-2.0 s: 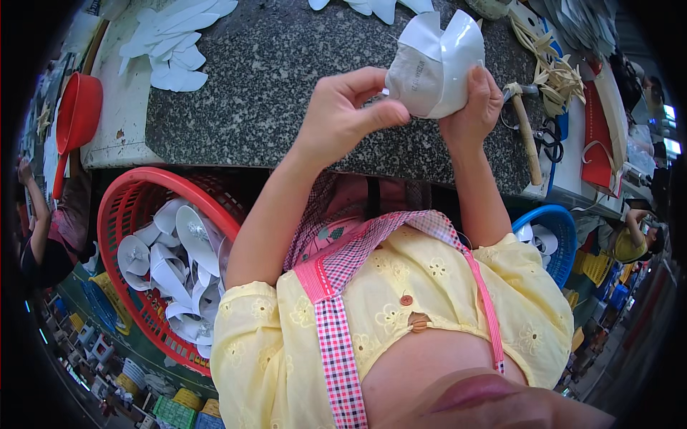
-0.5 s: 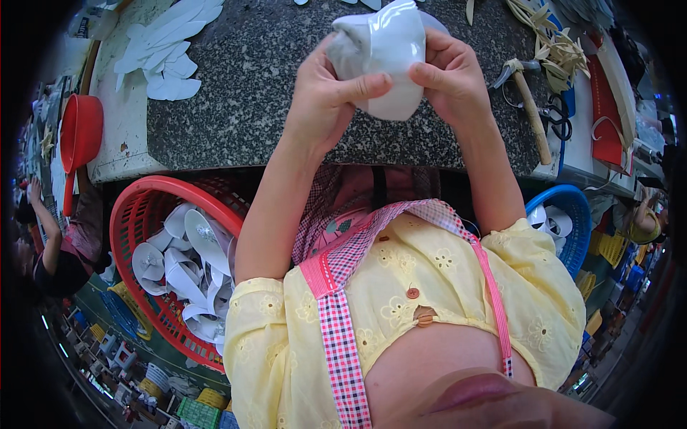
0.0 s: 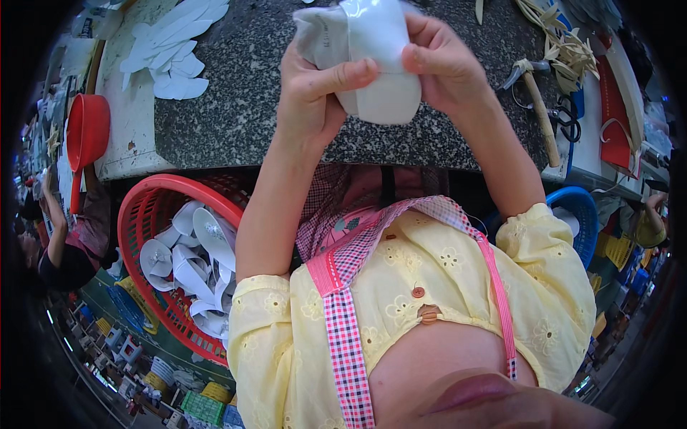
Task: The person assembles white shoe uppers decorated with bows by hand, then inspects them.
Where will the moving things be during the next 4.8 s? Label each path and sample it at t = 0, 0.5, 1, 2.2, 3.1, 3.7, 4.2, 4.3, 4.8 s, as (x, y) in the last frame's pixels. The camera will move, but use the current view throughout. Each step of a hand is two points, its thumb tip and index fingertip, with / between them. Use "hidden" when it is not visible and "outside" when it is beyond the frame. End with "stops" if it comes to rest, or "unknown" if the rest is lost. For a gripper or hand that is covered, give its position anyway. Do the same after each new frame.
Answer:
white shoe upper with rhinestone bow: (365, 59) (369, 67) (368, 69) (394, 78) (394, 61) (393, 66) (388, 67) stops
left hand: (367, 61)/(355, 16) (362, 60)/(349, 32) (362, 66)/(341, 37) (374, 84)/(362, 53) (363, 110)/(393, 96) (370, 109)/(373, 95) (374, 99)/(385, 84) stops
right hand: (400, 46)/(366, 21) (404, 67)/(378, 41) (393, 74)/(372, 45) (406, 105)/(394, 93) (399, 98)/(383, 76) (410, 74)/(383, 62) (407, 84)/(391, 78) (411, 86)/(397, 82) (422, 72)/(412, 65)

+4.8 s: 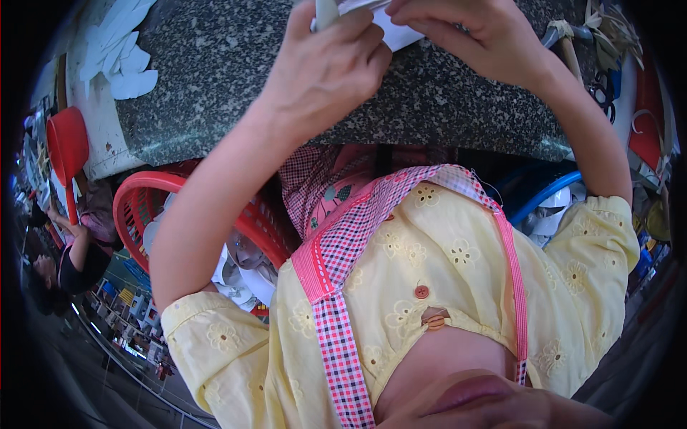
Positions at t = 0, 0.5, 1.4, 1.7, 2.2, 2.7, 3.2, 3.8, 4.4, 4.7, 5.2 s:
white shoe upper with rhinestone bow: (365, 15) (357, 24) (331, 22) (364, 10) (355, 2) outside outside outside (385, 3) outside outside
wooden-handled hammer: (568, 51) (568, 51) (568, 51) (568, 51) (568, 51) (568, 51) (609, 67) (471, 64) (461, 72) (486, 69) (429, 31)
left hand: (356, 62)/(374, 45) (337, 85)/(339, 66) (305, 65)/(344, 50) (298, 59)/(332, 39) (344, 37)/(355, 31) (326, 50)/(355, 38) (327, 49)/(355, 35) (338, 60)/(354, 54) (353, 60)/(363, 57) (354, 55)/(365, 54) (362, 74)/(366, 73)
right hand: (419, 26)/(404, 17) (387, 25)/(342, 13) (403, 53)/(371, 52) (417, 49)/(394, 31) (373, 26)/(352, 0) (448, 87)/(446, 66) (603, 89)/(599, 79) (444, 77)/(471, 59) (457, 76)/(479, 62) (457, 78)/(481, 64) (443, 62)/(462, 45)

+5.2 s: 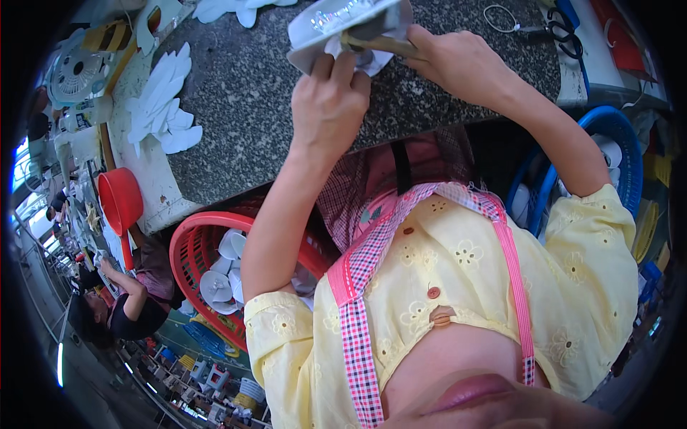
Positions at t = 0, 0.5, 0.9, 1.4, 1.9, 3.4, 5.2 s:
white shoe upper with rhinestone bow: (346, 26) (342, 19) (347, 29) (318, 22) (321, 24) (318, 53) (306, 93)
wooden-handled hammer: (386, 43) (428, 46) (473, 42) (517, 22) stops
small beige rubber strip: hidden hidden hidden outside outside outside (367, 50)
left hand: (355, 92)/(356, 89) (360, 78)/(356, 76) (347, 77)/(356, 70) (335, 56)/(331, 48) (276, 52)/(257, 46) (319, 47)/(312, 30) (314, 141)/(302, 113)
right hand: (412, 64)/(420, 45) (433, 63)/(443, 43) (479, 62)/(488, 42) (488, 25)/outside (353, 10)/(345, 11) (338, 24)/outside (379, 65)/(364, 60)

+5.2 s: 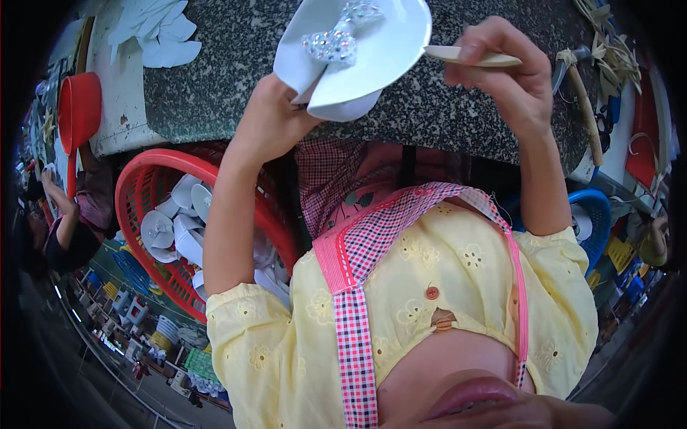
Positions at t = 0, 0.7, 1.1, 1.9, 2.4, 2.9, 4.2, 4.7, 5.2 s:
white shoe upper with rhinestone bow: (352, 54) (361, 41) (367, 54) (368, 53) (367, 54) (376, 57) (342, 51) (469, 42) (443, 72)
small beige rubber strip: (470, 56) hidden hidden hidden hidden hidden (349, 39) hidden hidden
left hand: (337, 110)/(337, 73) (327, 104)/(323, 78) (331, 109)/(329, 76) (322, 108)/(333, 77) (339, 85)/(348, 42) (335, 86)/(351, 65) (330, 89)/(339, 66) (402, 55)/(393, 35) outside
right hand: (471, 77)/(463, 64) (387, 61)/(375, 34) (366, 60)/(366, 19) (352, 48)/(346, 24) (338, 44)/(333, 21) (365, 32)/(363, 5) (359, 21)/(361, 5) (474, 57)/(428, 2) (492, 59)/(449, 18)

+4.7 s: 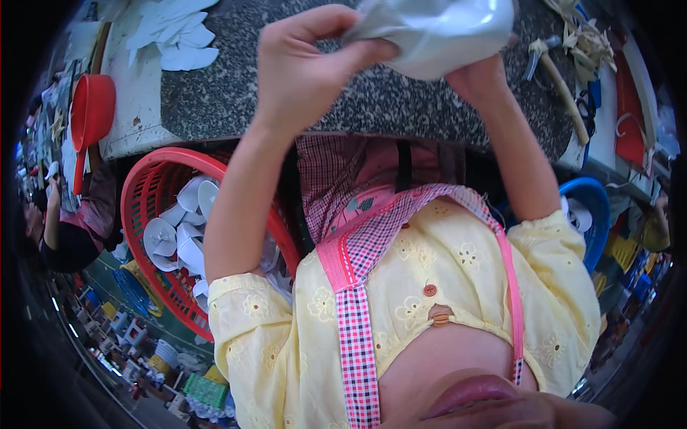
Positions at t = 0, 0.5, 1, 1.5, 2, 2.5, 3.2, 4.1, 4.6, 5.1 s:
white shoe upper with rhinestone bow: (438, 34) (420, 60) (432, 33) (443, 30) (416, 37) (417, 50) (435, 29) (417, 27) (424, 30) (379, 40)
left hand: (385, 49)/(377, 35) outside/(398, 1) (434, 69)/(410, 32) (427, 70)/(414, 56) (394, 36)/(395, 39) (401, 44)/(394, 30) (417, 74)/(405, 61) (396, 80)/(397, 51) (396, 79)/(391, 69) (366, 112)/(372, 102)
right hand: (444, 46)/(405, 9) (457, 43)/(422, 19) (462, 29)/(431, 10) (461, 32)/(459, 12) (445, 39)/(422, 20) (443, 43)/(421, 23) (435, 40)/(447, 17) (449, 43)/(433, 20) (436, 50)/(426, 34) (436, 44)/(388, 32)

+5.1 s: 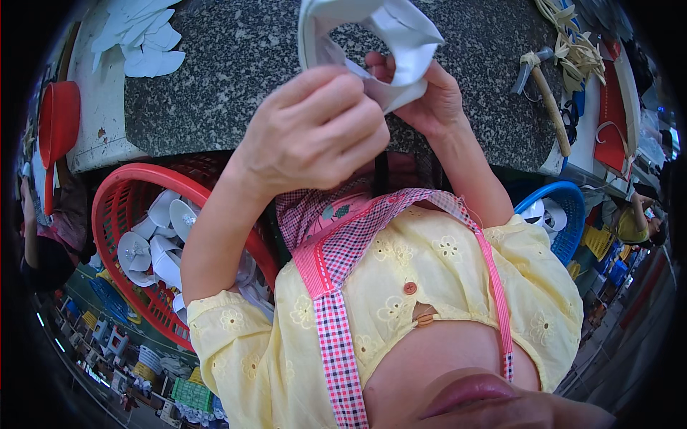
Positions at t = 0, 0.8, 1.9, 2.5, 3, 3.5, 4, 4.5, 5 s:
white shoe upper with rhinestone bow: (370, 48) (370, 36) (406, 25) (405, 12) (388, 25) (374, 21) (401, 29) (392, 29) (385, 41)
left hand: (353, 129)/(361, 122) (368, 53)/(357, 40) (355, 28)/(351, 31) (352, 24)/(338, 14) (339, 22)/(337, 16) (382, 76)/(376, 46) (384, 70)/(384, 61) (381, 89)/(374, 65) (382, 100)/(380, 69)
right hand: (433, 55)/(379, 36) (387, 56)/(402, 59) (412, 55)/(421, 45) (428, 40)/(432, 27) (416, 52)/(411, 20) (412, 50)/(407, 22) (413, 48)/(417, 18) (418, 32)/(416, 4) (418, 35)/(391, 19)

